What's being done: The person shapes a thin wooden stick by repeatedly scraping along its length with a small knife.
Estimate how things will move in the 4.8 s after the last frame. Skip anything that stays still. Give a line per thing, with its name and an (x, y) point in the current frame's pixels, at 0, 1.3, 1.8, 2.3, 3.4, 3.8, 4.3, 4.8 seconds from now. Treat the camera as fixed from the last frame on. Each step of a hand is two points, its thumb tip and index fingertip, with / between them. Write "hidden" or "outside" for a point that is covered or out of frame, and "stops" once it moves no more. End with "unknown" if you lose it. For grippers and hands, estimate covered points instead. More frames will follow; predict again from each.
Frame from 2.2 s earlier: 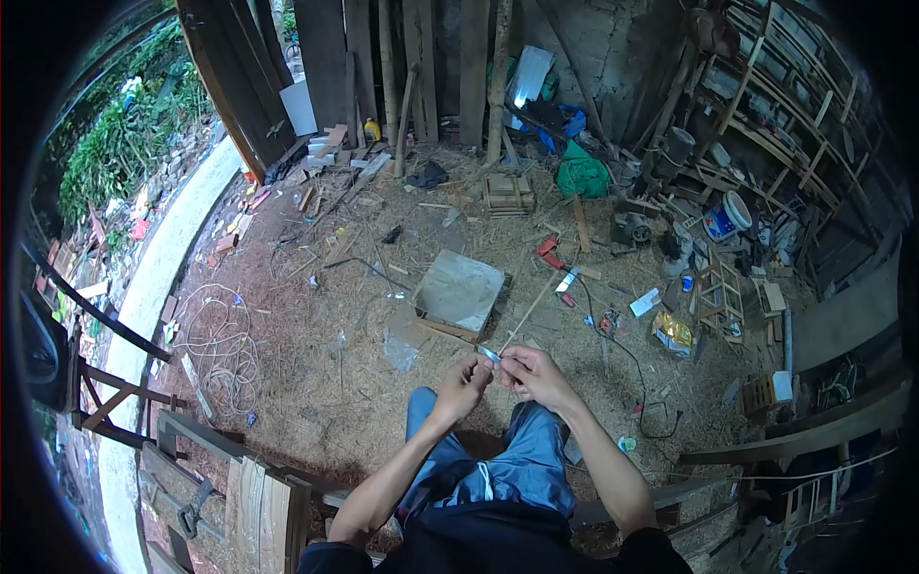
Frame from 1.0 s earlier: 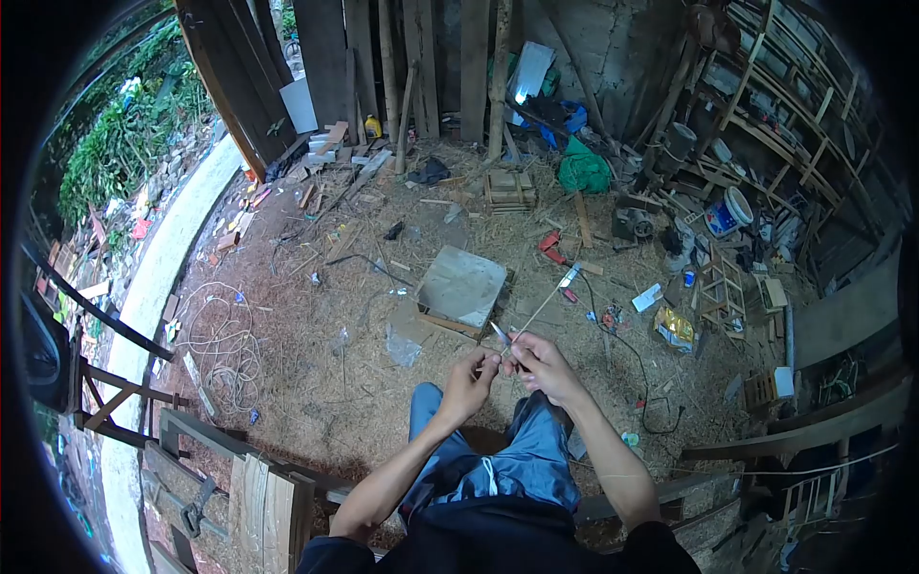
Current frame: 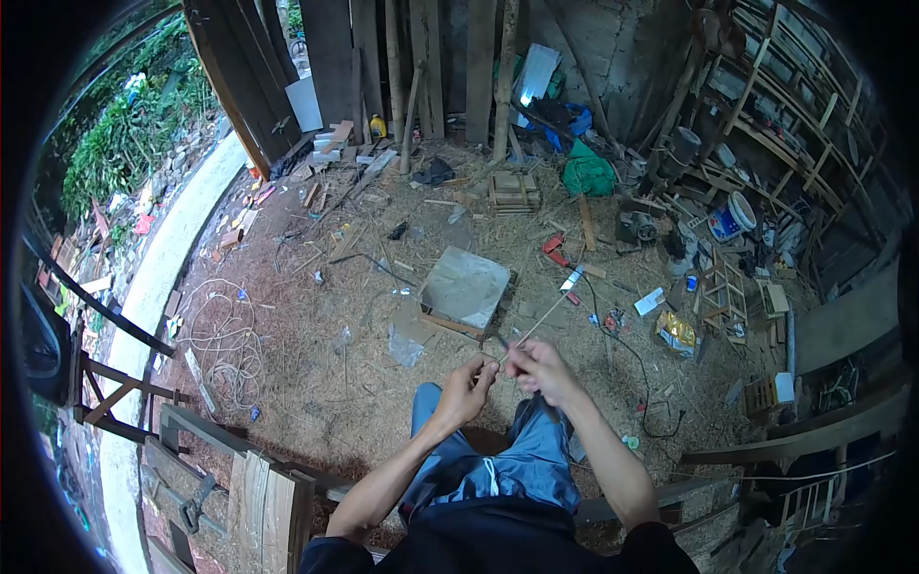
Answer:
small knife with dark handle: (517, 362) (554, 331) (521, 357) (524, 359) (606, 337) (533, 349) (526, 349) (521, 362)
thin wooden stick: (538, 321) (506, 321) (533, 334) (533, 323) (505, 361) (524, 340) (527, 343) (532, 333)
left hand: (493, 367)/(495, 372) (475, 366)/(484, 371) (490, 379)/(497, 388) (490, 375)/(492, 377) (471, 388)/(477, 395) (483, 380)/(488, 388) (491, 379)/(491, 376) (482, 387)/(488, 370)
right hand: (521, 344)/(515, 349) (553, 328)/(550, 318) (519, 352)/(516, 358) (521, 351)/(517, 354) (606, 296)/(601, 303) (531, 337)/(524, 336) (527, 346)/(523, 350) (519, 351)/(510, 351)

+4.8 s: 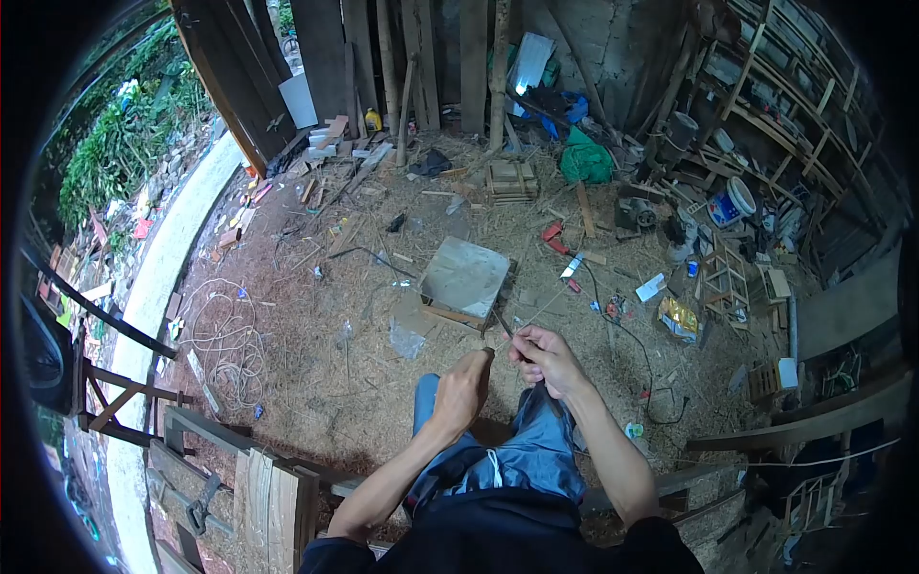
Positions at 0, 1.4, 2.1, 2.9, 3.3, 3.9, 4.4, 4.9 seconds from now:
small knife with dark handle: (521, 349) (579, 343) (565, 343) (534, 351) (528, 365) (543, 357) (525, 363) (549, 356)
thin wooden stick: (531, 319) (515, 352) (520, 348) (530, 324) (536, 334) (526, 344) (536, 339) (528, 354)
left hand: (482, 375)/(488, 357) (465, 393)/(471, 374) (481, 377)/(477, 376) (506, 362)/(511, 361) (506, 370)/(506, 368) (495, 374)/(493, 371) (505, 369)/(506, 367) (499, 377)/(500, 375)
right hand: (519, 338)/(509, 338) (570, 314)/(561, 320) (559, 321)/(546, 321) (530, 350)/(524, 335) (523, 357)/(518, 359) (535, 342)/(531, 345) (523, 356)/(515, 354) (546, 340)/(541, 342)

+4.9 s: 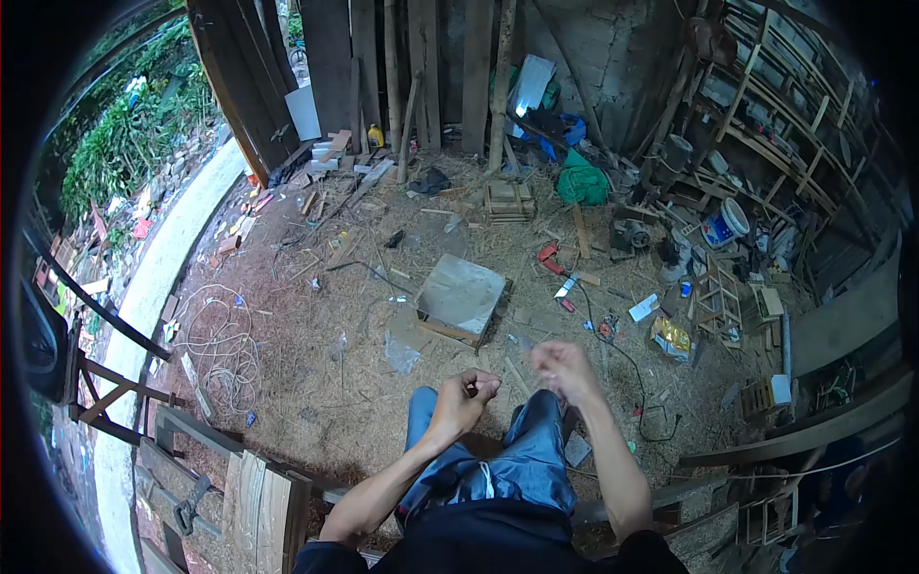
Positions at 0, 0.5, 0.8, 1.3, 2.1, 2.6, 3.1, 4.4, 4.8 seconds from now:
small knife with dark handle: (543, 364) (520, 373) (551, 365) (530, 372) (541, 365) (530, 367) (552, 364) (612, 355) (549, 356)
thin wooden stick: (523, 362) (528, 346) (518, 367) (526, 361) (523, 360) (522, 351) (520, 362) (487, 373) (504, 352)
left hand: (495, 383)/(495, 382) (497, 376)/(502, 380) (495, 389)/(497, 391) (500, 380)/(501, 381) (493, 385)/(493, 385) (491, 380)/(490, 380) (491, 387)/(489, 387) (464, 386)/(467, 393) (480, 380)/(486, 384)
right hand: (540, 349)/(535, 352) (516, 368)/(505, 362) (542, 346)/(532, 351) (527, 355)/(521, 363) (533, 353)/(526, 357) (529, 357)/(519, 355) (545, 344)/(537, 350) (604, 321)/(597, 323) (550, 342)/(534, 339)

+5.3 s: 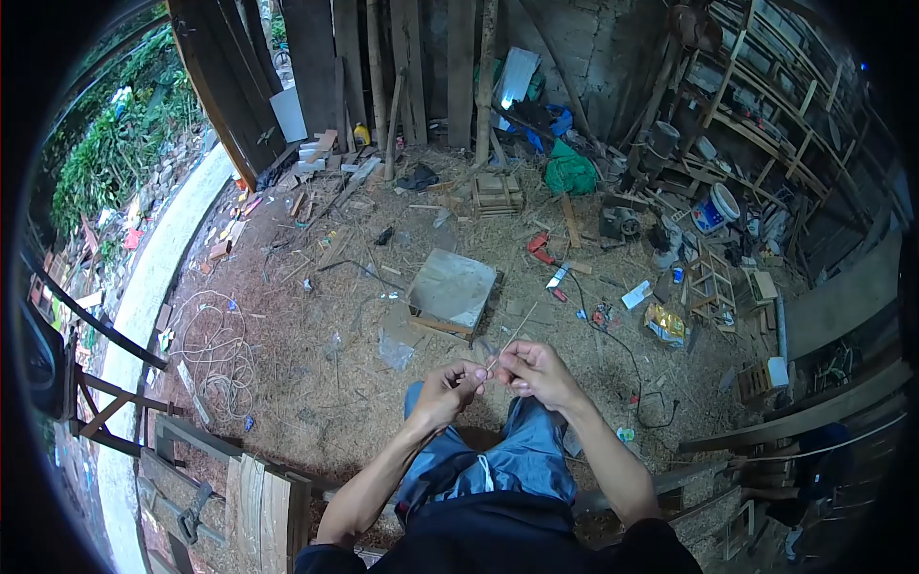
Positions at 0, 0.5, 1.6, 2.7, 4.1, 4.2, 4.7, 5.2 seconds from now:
small knife with dark handle: (511, 369) (518, 365) (574, 357) (508, 376) (582, 340) (577, 334) (545, 291) (541, 265)
thin wooden stick: (511, 337) (518, 348) (497, 377) (522, 348) (513, 350) (513, 343) (496, 286) (488, 238)
left hand: (482, 371)/(486, 376) (491, 375)/(491, 377) (480, 392)/(483, 396) (488, 377)/(487, 372) (484, 366)/(482, 368) (485, 359)/(484, 363) (480, 297)/(478, 297) (488, 246)/(486, 238)
right hand: (504, 356)/(495, 359) (514, 356)/(512, 361) (565, 323)/(560, 326) (503, 370)/(499, 371) (571, 311)/(563, 314) (574, 305)/(566, 309) (530, 294)/(531, 292) (526, 247)/(525, 248)

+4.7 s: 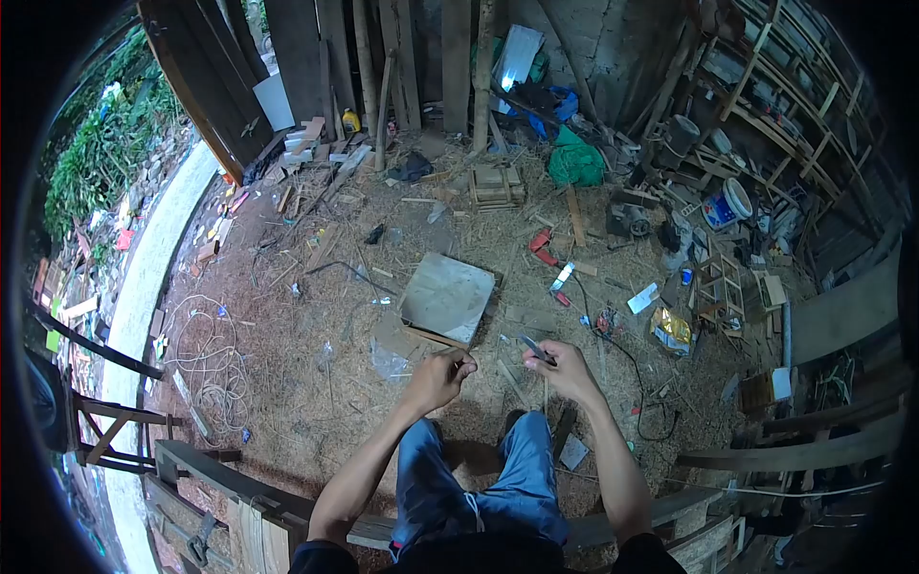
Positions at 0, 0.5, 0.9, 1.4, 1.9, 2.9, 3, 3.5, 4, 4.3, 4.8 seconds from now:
small knife with dark handle: (547, 357) (544, 322) (566, 308) (646, 231) (611, 144) (591, 73) (583, 70) (540, 69) (520, 89) (522, 124) (518, 151)
thin wooden stick: (490, 353) (480, 293) (530, 257) (613, 243) (585, 153) (563, 71) (554, 71) (516, 71) (501, 82) (509, 122) (506, 142)
left hand: (471, 368)/(468, 365) (480, 304)/(478, 293) (542, 276)/(542, 280) (596, 225)/(597, 233) (564, 149)/(566, 156) (548, 73)/(548, 73) (539, 73)/(539, 73) (498, 75)/(503, 72) (485, 84)/(489, 81) (495, 124)/(497, 123) (495, 146)/(496, 146)
right hand: (530, 362)/(531, 358) (528, 299)/(527, 299) (552, 280)/(551, 285) (637, 200)/(622, 201) (603, 123)/(593, 129) (579, 63)/(575, 68) (570, 59)/(566, 63) (534, 64)/(531, 67) (519, 85)/(517, 88) (522, 119)/(521, 122) (518, 143)/(517, 144)

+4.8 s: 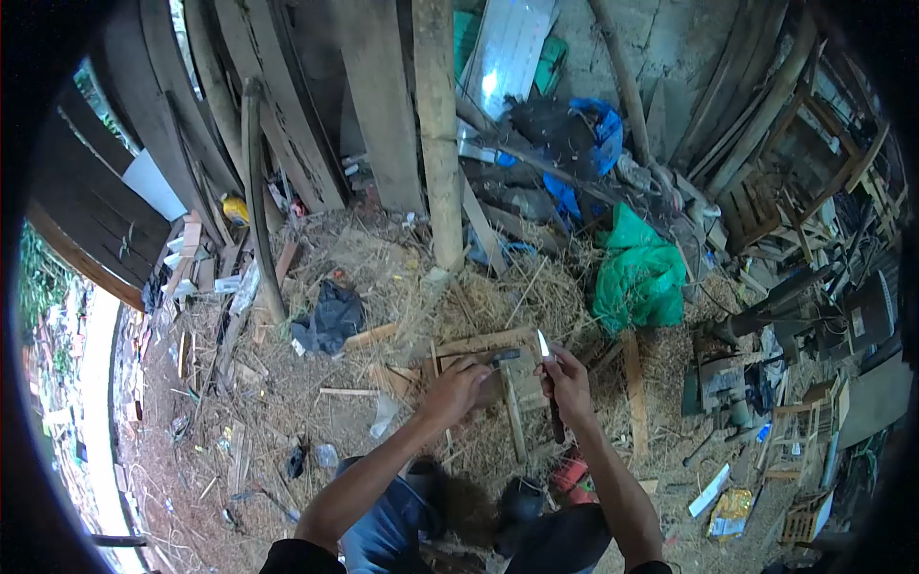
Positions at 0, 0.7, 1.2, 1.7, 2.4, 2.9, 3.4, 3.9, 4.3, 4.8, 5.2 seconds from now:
small knife with dark handle: (550, 382) (553, 436) outside (598, 486) (527, 471) (578, 477) (563, 480) (598, 459) (512, 491) (512, 495) (557, 479)
thin wooden stick: (514, 359) (504, 382) outside (456, 498) (523, 439) (512, 439) (513, 491) (489, 441) (502, 449) (512, 457) (492, 438)
left hand: (482, 380)/(486, 373) (486, 437)/(492, 426) outside (418, 520)/(425, 510) (492, 472)/(498, 465) (486, 486)/(489, 481) (480, 499)/(481, 488) (461, 488)/(465, 482) (477, 490)/(480, 482) (474, 484)/(479, 478) (468, 486)/(473, 482)
right hand: (549, 357)/(543, 348) (555, 423)/(550, 396) outside/(496, 571) (595, 481)/(582, 468) (519, 467)/(514, 467) (575, 462)/(567, 459) (562, 462)/(556, 463) (607, 438)/(598, 436) (512, 481)/(503, 474) (509, 483)/(505, 475) (547, 468)/(538, 460)

